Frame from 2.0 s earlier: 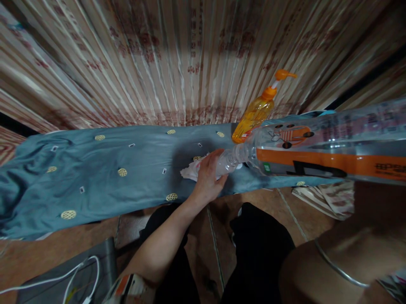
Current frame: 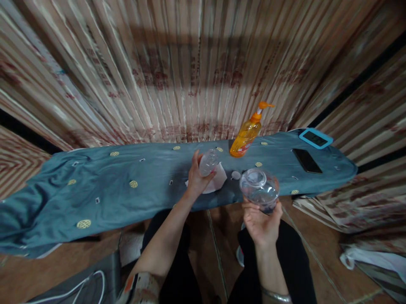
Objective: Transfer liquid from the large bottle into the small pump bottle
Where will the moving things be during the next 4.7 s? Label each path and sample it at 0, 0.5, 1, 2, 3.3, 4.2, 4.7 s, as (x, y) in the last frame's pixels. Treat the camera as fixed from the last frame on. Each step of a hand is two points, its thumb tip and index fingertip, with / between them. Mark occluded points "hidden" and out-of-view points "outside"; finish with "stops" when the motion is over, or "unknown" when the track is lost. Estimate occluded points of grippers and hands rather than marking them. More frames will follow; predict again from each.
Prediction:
large clear bottle with orange label: (261, 189) (233, 206) (171, 197) hidden (150, 163) stops
black bottle cap: (246, 175) (246, 175) (246, 175) (246, 175) (244, 165) (216, 151) (216, 150)
left hand: (215, 173)/(199, 151) (209, 222)/(187, 186) (185, 212)/(177, 206) unknown
right hand: (277, 201)/(259, 196) (243, 209)/(228, 204) (199, 210)/(175, 229) (240, 225)/(228, 223) (241, 166)/(242, 162) (213, 155)/(218, 152) (211, 155)/(218, 150)

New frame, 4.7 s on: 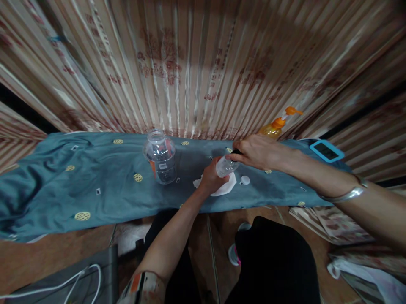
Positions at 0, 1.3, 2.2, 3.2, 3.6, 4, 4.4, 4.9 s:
small clear bottle with pink label: (225, 166) (225, 167) (222, 164) (220, 165) (217, 169) (217, 170) (221, 168) (225, 175)
white tissue: (223, 185) (223, 185) (223, 185) (241, 171) (228, 159) (226, 159) (238, 163) (237, 162)
left hand: (228, 176)/(224, 160) (228, 177)/(224, 160) (227, 175)/(221, 160) (227, 174)/(220, 159) (225, 172)/(221, 164) (225, 178)/(221, 163) (226, 179)/(220, 160) (227, 187)/(222, 164)
right hand: (230, 157)/(236, 152) (228, 156)/(240, 155) (240, 160)/(234, 161) (248, 175)/(240, 171) (222, 160)/(227, 154) (220, 160)/(220, 156) (234, 166)/(227, 160) (228, 165)/(231, 160)

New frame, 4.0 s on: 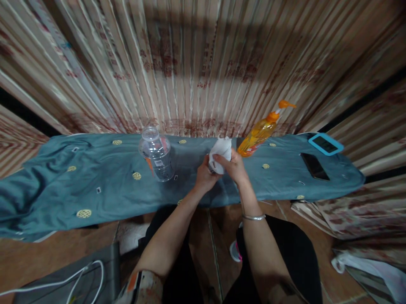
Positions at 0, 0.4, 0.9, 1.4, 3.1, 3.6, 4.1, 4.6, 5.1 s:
small clear bottle with pink label: (214, 166) (218, 164) (222, 171) (222, 173) (216, 162) (207, 156) (210, 155) stops
black bottle cap: (224, 149) (225, 149) hidden hidden (222, 148) (203, 131) (211, 132) (211, 135) (217, 142)
white tissue: (220, 154) (232, 158) (231, 157) (231, 156) (230, 164) (222, 173) (217, 180) (217, 183) (223, 158)
left hand: (222, 174)/(217, 159) (223, 175)/(217, 156) (224, 183)/(218, 160) (227, 183)/(219, 163) (218, 173)/(213, 158) (212, 159)/(203, 152) (214, 159)/(204, 150) (214, 160)/(204, 151) (218, 165)/(210, 155)
right hand: (215, 155)/(215, 152) (229, 161)/(223, 156) (223, 160)/(226, 156) (228, 157)/(229, 156) (226, 166)/(221, 160) (223, 170)/(211, 167) (220, 172)/(213, 174) (221, 177)/(224, 174) (224, 158)/(222, 153)

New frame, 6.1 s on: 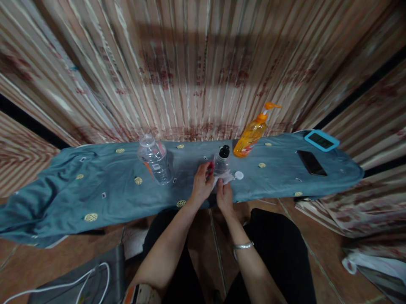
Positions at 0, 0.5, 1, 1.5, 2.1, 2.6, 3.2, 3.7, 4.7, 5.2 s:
large clear bottle with orange label: (155, 160) (155, 160) (155, 160) (155, 160) (155, 160) (155, 160) (155, 160) (155, 160) (160, 156) (186, 163)
small clear bottle with pink label: (221, 165) (215, 164) (211, 164) (199, 160) (211, 157) (243, 149) (256, 152) (256, 155) (248, 154) (248, 154)
black bottle cap: (224, 152) (219, 151) (210, 147) (198, 140) (211, 141) (256, 130) (267, 136) (266, 138) stops
white bottle cap: (239, 175) (239, 175) (239, 175) (239, 175) (239, 175) (239, 175) (239, 175) (239, 175) (240, 170) (202, 152)
white tissue: (224, 177) (227, 166) (224, 162) (210, 184) (216, 186) stops
left hand: (212, 176)/(214, 164) (221, 178)/(211, 160) (216, 167)/(207, 159) (207, 162)/(197, 154) (218, 161)/(207, 153) (231, 168)/(217, 149) (211, 176)/(207, 162) (206, 177)/(204, 164) (172, 164)/(140, 152) (189, 171)/(179, 154)
right hand: (222, 177)/(219, 172) (223, 164)/(218, 164) (220, 158)/(214, 161) (211, 170)/(204, 174) (207, 179)/(224, 155) (228, 163)/(244, 152) (244, 162)/(261, 157) (246, 167)/(259, 164) (238, 174)/(241, 168) (204, 160)/(201, 146)

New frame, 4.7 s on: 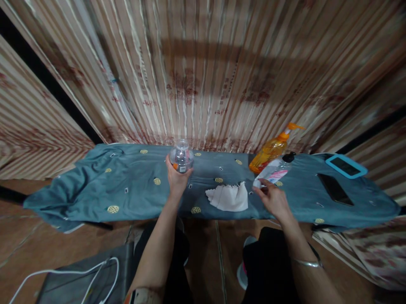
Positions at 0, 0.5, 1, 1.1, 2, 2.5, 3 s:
large clear bottle with orange label: (181, 160) (204, 170) (204, 171) (204, 171) (206, 170) (208, 167) (215, 164)
white bottle cap: (257, 183) (224, 160) (221, 163) (222, 164) (225, 161) (222, 153) (224, 149)
white tissue: (228, 197) (228, 197) (228, 197) (228, 197) (228, 197) (229, 194) (225, 168)
left hand: (191, 169)/(165, 154) (206, 177)/(200, 160) (207, 179)/(202, 161) (208, 179)/(203, 161) (208, 178)/(203, 160) (214, 177)/(204, 158) (218, 174)/(209, 160)
right hand: (255, 188)/(258, 182) (227, 168)/(224, 155) (223, 169)/(223, 161) (222, 166)/(228, 166) (234, 155)/(229, 164) (234, 186)/(237, 188) (223, 163)/(224, 156)

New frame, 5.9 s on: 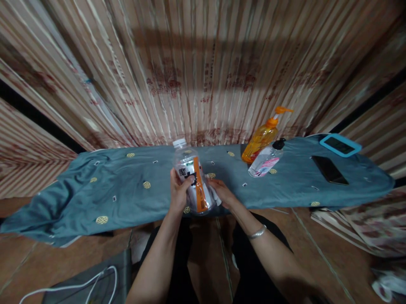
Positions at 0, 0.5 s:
white bottle cap: (180, 143) (187, 151)
white tissue: (214, 193) (210, 167)
left hand: (194, 176)/(185, 169) (204, 179)/(189, 166)
right hand: (205, 179)/(204, 184) (206, 170)/(201, 167)

